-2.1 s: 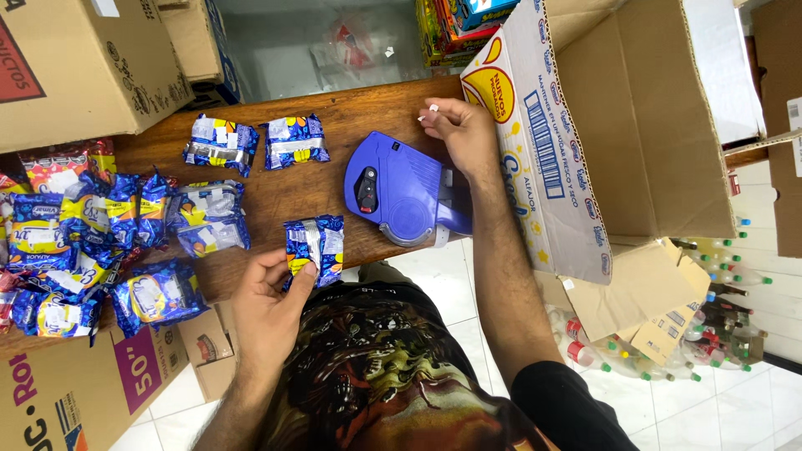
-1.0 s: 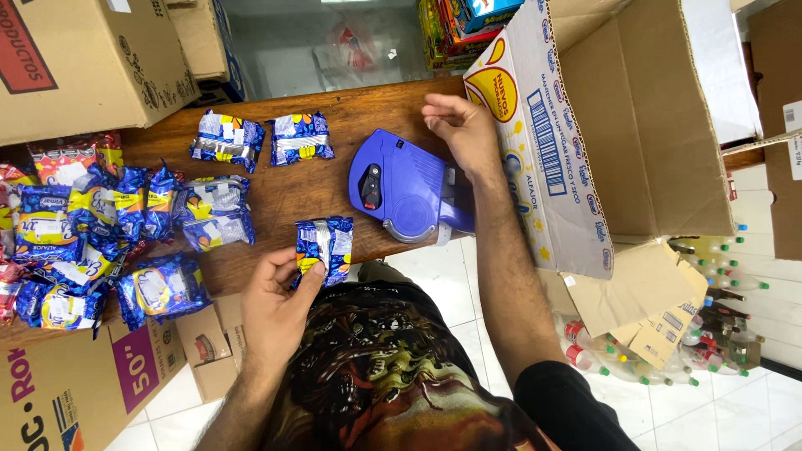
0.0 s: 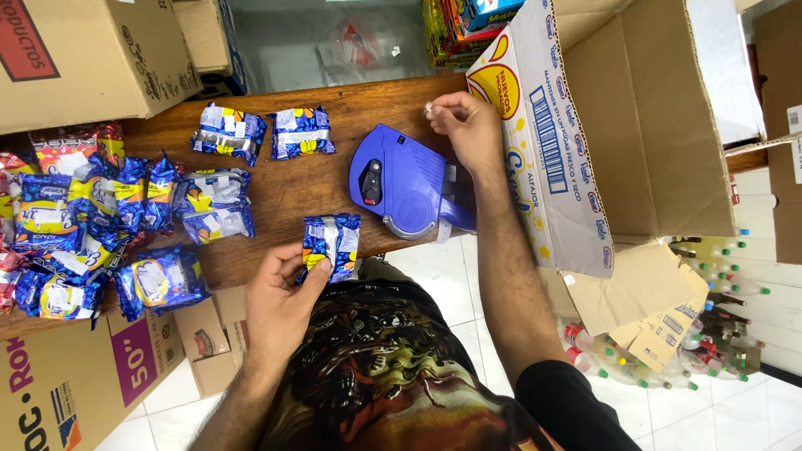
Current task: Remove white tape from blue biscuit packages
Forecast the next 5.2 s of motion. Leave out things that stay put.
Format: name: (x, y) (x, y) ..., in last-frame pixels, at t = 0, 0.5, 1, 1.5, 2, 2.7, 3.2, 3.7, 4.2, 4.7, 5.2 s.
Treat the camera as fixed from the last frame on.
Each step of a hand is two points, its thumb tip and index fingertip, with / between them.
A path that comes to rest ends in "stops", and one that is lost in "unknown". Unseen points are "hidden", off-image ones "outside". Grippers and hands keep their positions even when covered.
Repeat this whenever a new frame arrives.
blue biscuit package: (331, 247) (332, 243) (330, 246) (333, 246) (331, 243) (325, 247) (331, 249) (328, 259) (316, 256) (319, 244) (316, 239)
left hand: (330, 263)/(314, 245) (330, 262)/(312, 241) (327, 261)/(316, 243) (326, 264)/(317, 244) (319, 259)/(320, 244) (324, 262)/(330, 256) (309, 269)/(297, 217) (313, 255)/(311, 227) (306, 258)/(296, 227) (303, 255)/(296, 236) (309, 256)/(299, 253)
right hand: (434, 109)/(431, 104) (442, 112)/(433, 104) (444, 107)/(433, 95) (439, 110)/(438, 87) (457, 108)/(440, 106) (408, 155)/(393, 138) (360, 249)/(335, 211) (342, 236)/(331, 224) (321, 251)/(313, 244) (313, 253)/(324, 237) (324, 241)/(325, 236)

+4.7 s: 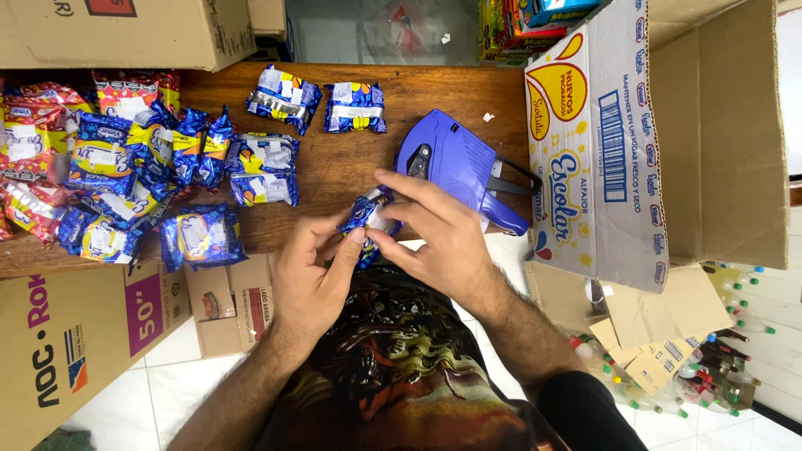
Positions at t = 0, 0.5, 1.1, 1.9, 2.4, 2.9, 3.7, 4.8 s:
blue biscuit package: (371, 224) (368, 218) (361, 209) (353, 205) (360, 208) (362, 209) (361, 215) (355, 222)
left hand: (354, 233)/(348, 213) (358, 234)/(347, 230) (334, 219)/(326, 222) (337, 216)/(326, 219) (341, 224)/(331, 223) (339, 231)/(328, 229) (351, 232)/(339, 232) (342, 242)/(330, 238)
right hand: (366, 232)/(379, 218) (376, 221)/(379, 216) (404, 215)/(401, 208) (374, 226)/(370, 229) (378, 225)/(377, 230) (399, 223)/(394, 219) (365, 224)/(385, 213) (358, 235)/(369, 199)

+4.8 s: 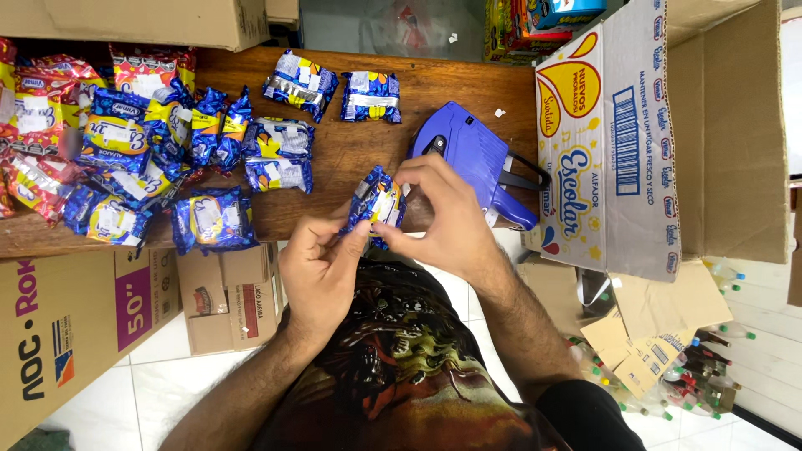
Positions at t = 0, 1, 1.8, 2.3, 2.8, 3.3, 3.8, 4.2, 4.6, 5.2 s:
blue biscuit package: (376, 207) (335, 218) (407, 174) (419, 166) (409, 163) (397, 165) (383, 158) (377, 161) (377, 160) (380, 175)
crumpled white tape piece: hidden hidden hidden (518, 103) (510, 107) (500, 103) stops
left hand: (362, 227)/(349, 223) (318, 235)/(307, 235) (399, 194)/(387, 191) (402, 179)/(389, 176) (392, 173)/(379, 168) (381, 174)/(368, 169) (368, 171)/(347, 140) (380, 169)/(367, 143) (375, 171)/(360, 142) (381, 186)/(365, 162)
right hand: (379, 219)/(393, 183) (379, 202)/(370, 206) (425, 178)/(426, 181) (521, 106)/(512, 113) (512, 116)/(517, 95) (518, 113)/(521, 96) (413, 171)/(414, 155) (400, 171)/(397, 155) (406, 171)/(404, 163) (405, 171)/(405, 169)

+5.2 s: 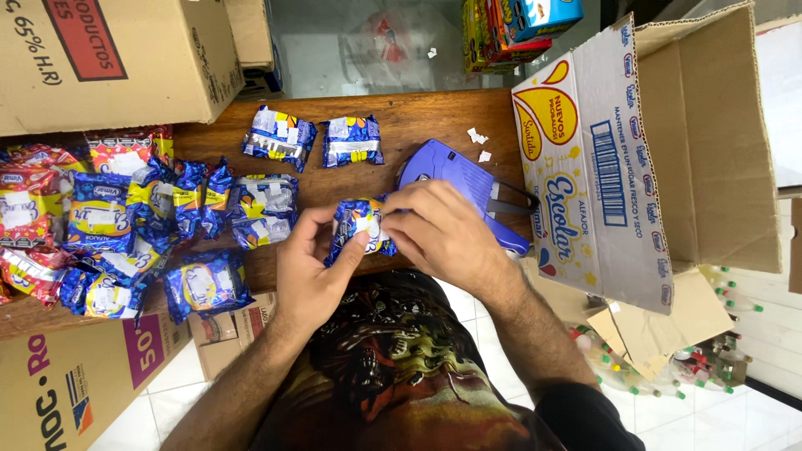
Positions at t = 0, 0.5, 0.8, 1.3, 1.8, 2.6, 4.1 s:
blue biscuit package: (361, 229) (356, 240) (360, 230) (362, 230) (348, 215) (361, 218) (367, 225)
left hand: (364, 237)/(346, 212) (365, 244)/(349, 222) (356, 235)/(340, 220) (363, 233)/(344, 224) (345, 218)/(324, 210) (359, 221)/(339, 212) (365, 234)/(344, 217)
right hand: (385, 226)/(384, 226) (384, 228)/(391, 232) (397, 260)/(401, 261) (386, 232)/(385, 227) (394, 240)/(392, 233) (385, 234)/(391, 238) (380, 238)/(393, 231)

